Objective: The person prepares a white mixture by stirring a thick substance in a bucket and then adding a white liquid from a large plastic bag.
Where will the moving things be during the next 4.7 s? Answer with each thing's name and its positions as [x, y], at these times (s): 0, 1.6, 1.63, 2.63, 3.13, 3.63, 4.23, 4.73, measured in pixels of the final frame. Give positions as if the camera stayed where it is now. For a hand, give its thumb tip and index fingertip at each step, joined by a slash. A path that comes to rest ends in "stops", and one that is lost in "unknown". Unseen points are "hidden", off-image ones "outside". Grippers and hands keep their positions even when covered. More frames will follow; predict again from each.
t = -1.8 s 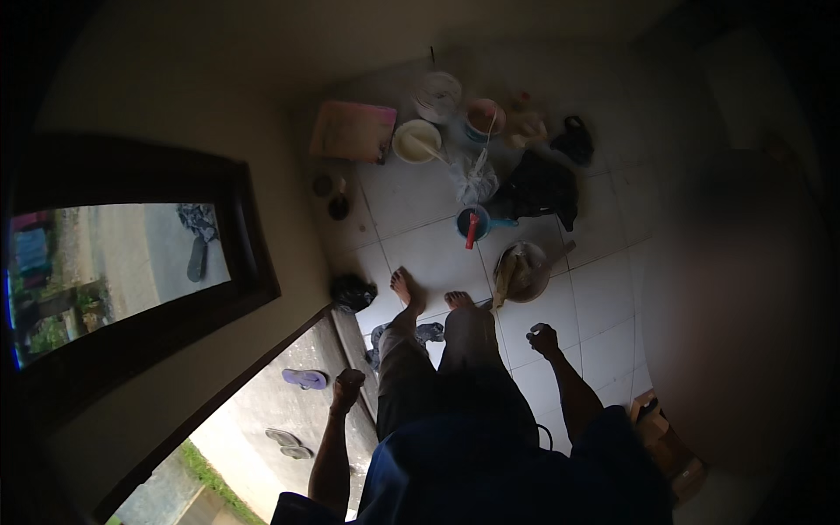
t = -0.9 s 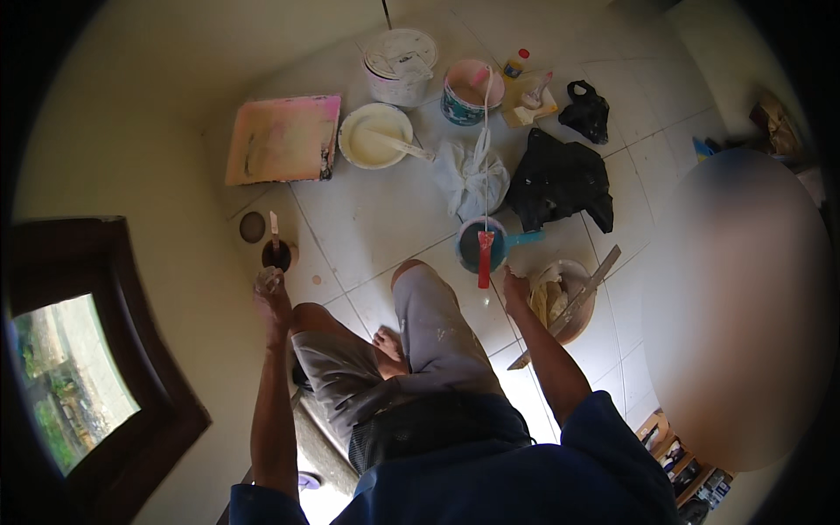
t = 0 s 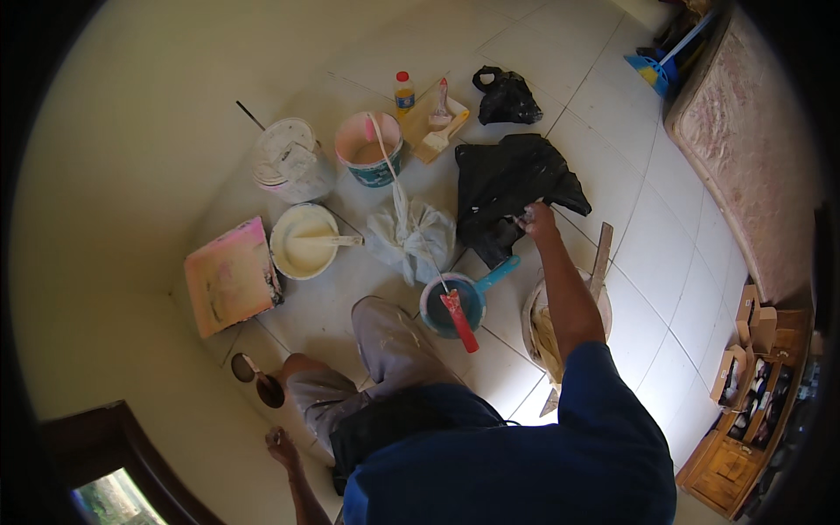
left hand: [279, 430]/[279, 430] [316, 474]/[314, 477] [317, 474]/[315, 477] [328, 452]/[328, 454] [336, 448]/[335, 450] [337, 451]/[338, 453] [308, 436]/[308, 437] [342, 339]/[338, 333]
right hand: [523, 204]/[521, 207] [551, 189]/[556, 180] [552, 188]/[556, 180] [534, 225]/[533, 224] [523, 242]/[527, 247] [522, 245]/[528, 247] [531, 171]/[532, 175] [521, 203]/[530, 198]

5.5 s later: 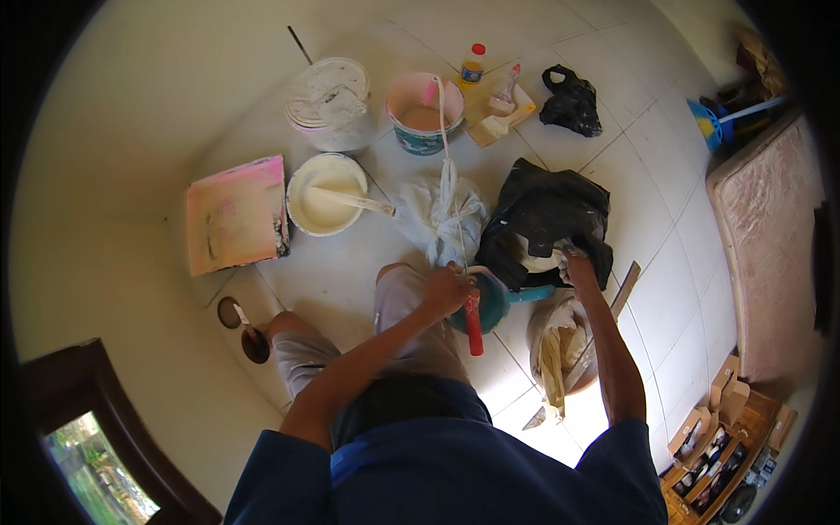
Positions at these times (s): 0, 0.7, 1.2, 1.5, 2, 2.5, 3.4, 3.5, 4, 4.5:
large black plastic bag: [549, 220] [556, 221] [556, 222] [557, 222] [561, 222] [567, 221] [563, 221] [563, 222] [562, 224] [557, 225]
clear bag of cream-white paint: [539, 257] [547, 257] [560, 260] [548, 248] [554, 248] [559, 245] [562, 245] [561, 247] [558, 247] [553, 248]
long paint roller with red handle: [458, 230] [488, 227] [502, 220] [377, 226] [300, 267] [270, 292] [258, 304] [258, 303] [254, 314] [261, 307]
left hand: [471, 285]/[463, 279] [506, 282]/[503, 280] [526, 309]/[521, 303] [415, 269]/[411, 267] [322, 279]/[324, 278] [284, 323]/[285, 316] [268, 351]/[265, 351] [269, 350]/[265, 350] [265, 349]/[264, 349] [275, 341]/[276, 339]
right hand: [564, 251]/[564, 259] [572, 255]/[573, 260] [573, 251]/[572, 250] [575, 249]/[574, 248] [577, 251]/[576, 249] [578, 249]/[576, 248] [584, 247]/[583, 247] [585, 247]/[582, 248] [584, 252]/[585, 249] [583, 255]/[587, 254]

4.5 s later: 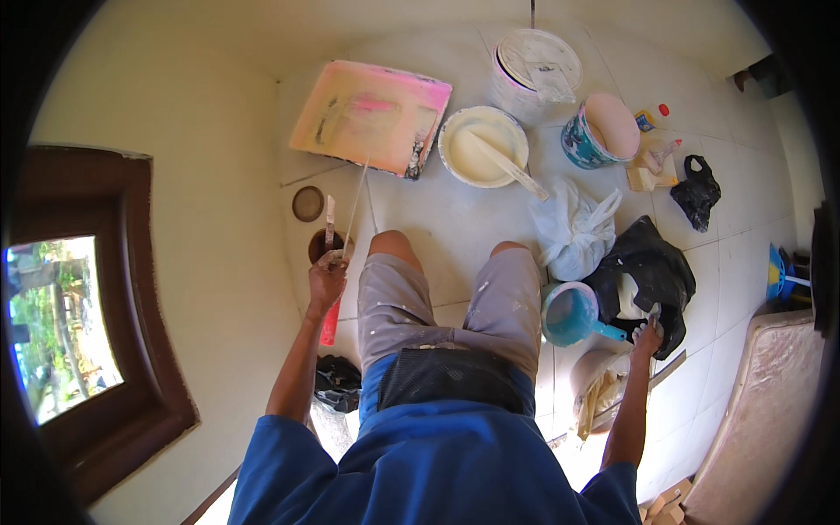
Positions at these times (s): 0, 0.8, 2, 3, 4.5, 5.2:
clear bag of cream-white paint: [630, 297] [629, 298] [637, 306] [637, 306] [637, 306] [620, 311]
long paint roller with red handle: [352, 217] [374, 199] stops
blue plastic water dipper: [571, 314] [571, 314] [571, 314] [729, 340] [695, 299] [695, 299]
knotted white plastic bag: [575, 228] [575, 228] [575, 228] [575, 228] [620, 211] [605, 215]
left hand: [346, 259]/[348, 257] [363, 239]/[364, 238] [473, 248]/[474, 234] [423, 249]/[425, 234] [592, 270]/[584, 244] [586, 274]/[575, 271]
right hand: [652, 315]/[654, 316] [651, 311]/[652, 313] [573, 345]/[575, 346] [708, 363]/[703, 358] [655, 326]/[661, 325] [631, 314]/[632, 313]

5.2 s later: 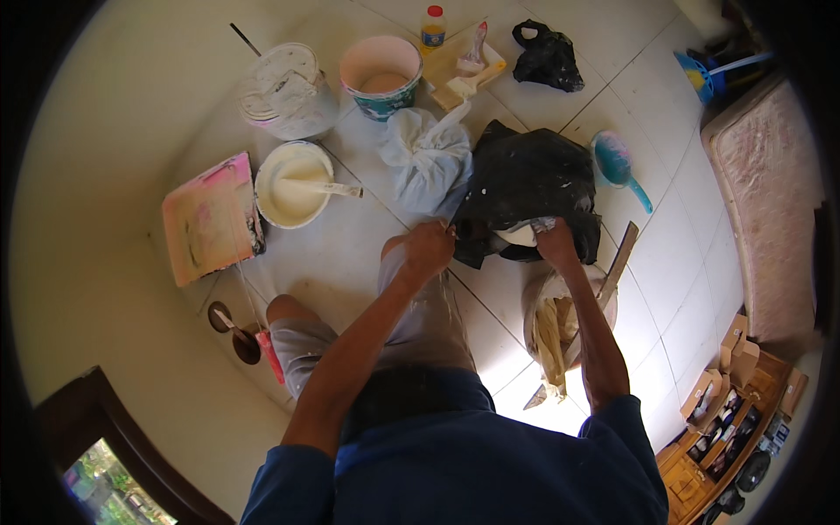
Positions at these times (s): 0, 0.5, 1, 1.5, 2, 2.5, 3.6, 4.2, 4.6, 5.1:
large black plastic bag: [528, 188] [509, 230] [508, 224] [505, 225] [503, 223] [515, 219] [297, 325] [329, 274] [356, 277] [344, 275]
clear bag of cream-white paint: [524, 234] [485, 280] [501, 274] [499, 276] [501, 276] [546, 282] [362, 342] [357, 286] [349, 279] [356, 275]
left hand: [453, 229]/[443, 231] [450, 245]/[437, 242] [491, 259]/[493, 242] [504, 258]/[508, 245] [512, 251]/[515, 239] [570, 246]/[574, 232] [325, 345]/[323, 336] [338, 292]/[335, 274] [329, 263]/[324, 253] [371, 287]/[371, 274]
right hand: [539, 229]/[542, 226] [491, 258]/[495, 244] [509, 262]/[514, 252] [512, 272]/[515, 265] [518, 259]/[518, 253] [583, 249]/[601, 237] [371, 329]/[368, 309] [389, 303]/[377, 288] [385, 297]/[385, 289] [388, 274]/[393, 270]

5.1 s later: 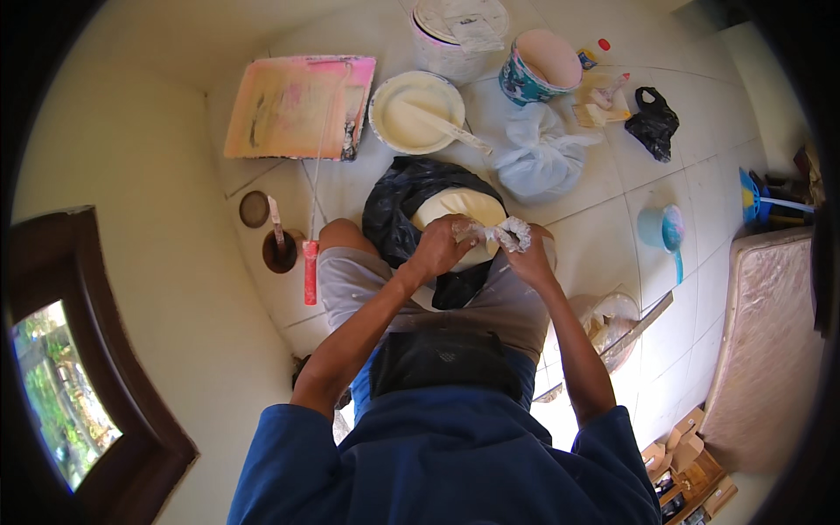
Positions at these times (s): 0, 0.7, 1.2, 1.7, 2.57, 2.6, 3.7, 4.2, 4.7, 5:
clear bag of cream-white paint: [462, 223] [469, 227] [468, 224] [466, 222] [466, 217] [465, 216] [482, 228] [481, 223] stops
flat putty scraper coated in white: [478, 31] [478, 31] [478, 31] [478, 31] [478, 31] [478, 31] [521, 249] [513, 231] stops
left hand: [476, 240]/[478, 228] [474, 228]/[469, 224] [472, 241]/[467, 234] [472, 242]/[467, 233] [477, 245]/[475, 240] [477, 245]/[475, 241] [471, 208]/[469, 204] [467, 193]/[465, 191] [470, 201]/[467, 196] [470, 201]/[465, 197]
right hand: [497, 235]/[499, 233] [489, 228]/[491, 222] [485, 240]/[483, 230] [477, 242]/[476, 228] [481, 61]/[477, 67] [478, 57]/[475, 63] [506, 260]/[506, 256] [492, 243]/[490, 241] stops

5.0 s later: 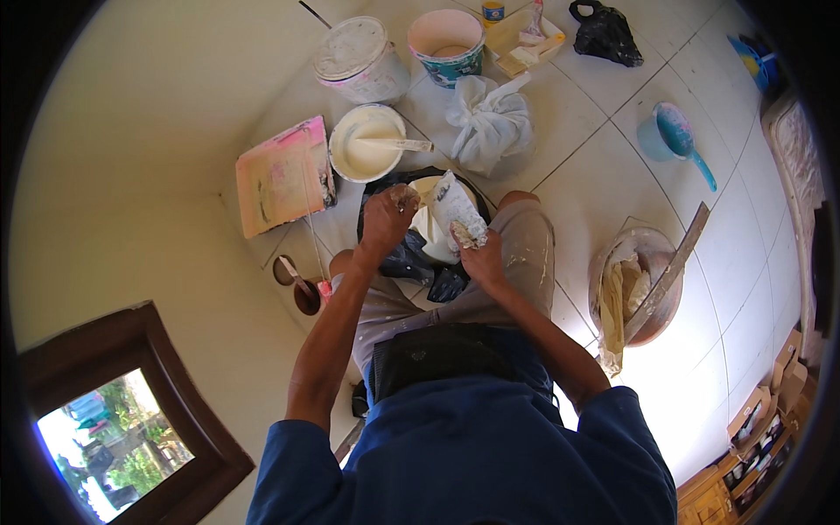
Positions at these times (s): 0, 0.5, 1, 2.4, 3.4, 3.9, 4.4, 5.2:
flat putty scraper coated in white: [458, 210] [448, 216] [445, 221] [430, 205] [416, 200] [408, 220] [396, 199] [439, 168]
left hand: [415, 200]/[411, 198] [409, 207]/[406, 206] [405, 209]/[404, 206] [401, 211]/[400, 210] [391, 216]/[392, 213] [378, 221]/[381, 219] stops
right hand: [453, 231]/[456, 226] [443, 237]/[448, 231] [442, 247]/[444, 235] [428, 234]/[430, 225] [416, 221]/[418, 214] [408, 233]/[409, 228] [398, 230]/[400, 224] [436, 181]/[438, 177]

